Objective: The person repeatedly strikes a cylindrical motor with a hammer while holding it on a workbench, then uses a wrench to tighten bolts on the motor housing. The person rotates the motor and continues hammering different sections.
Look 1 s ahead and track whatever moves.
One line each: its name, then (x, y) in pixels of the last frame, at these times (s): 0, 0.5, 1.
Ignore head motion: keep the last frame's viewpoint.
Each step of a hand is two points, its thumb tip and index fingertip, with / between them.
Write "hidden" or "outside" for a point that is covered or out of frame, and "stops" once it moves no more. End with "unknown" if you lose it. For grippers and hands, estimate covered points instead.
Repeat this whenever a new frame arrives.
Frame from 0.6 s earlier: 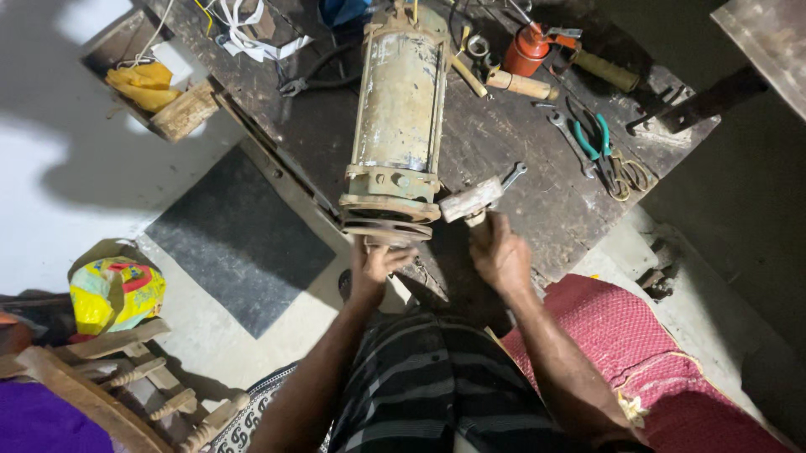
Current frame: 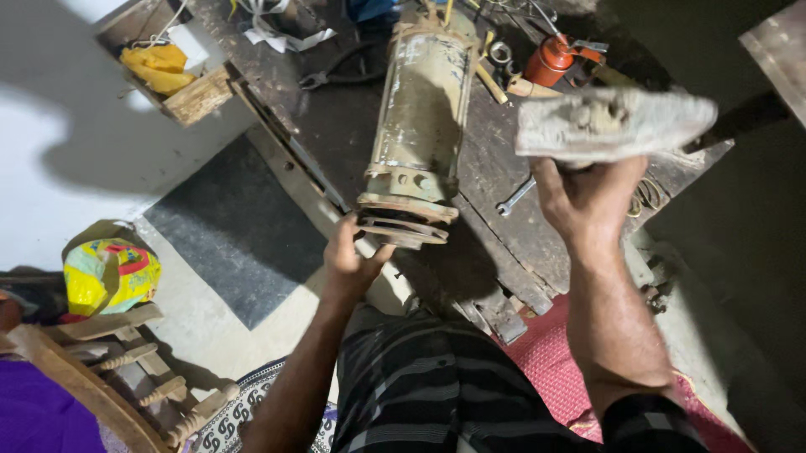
metal-headed hammer: (607, 126) (459, 109) (449, 112)
left hand: (393, 242)/(361, 213) (412, 248)/(416, 240) (412, 240)/(379, 214)
right hand: (541, 156)/(563, 133) (463, 136)/(468, 124) (445, 125)/(453, 108)

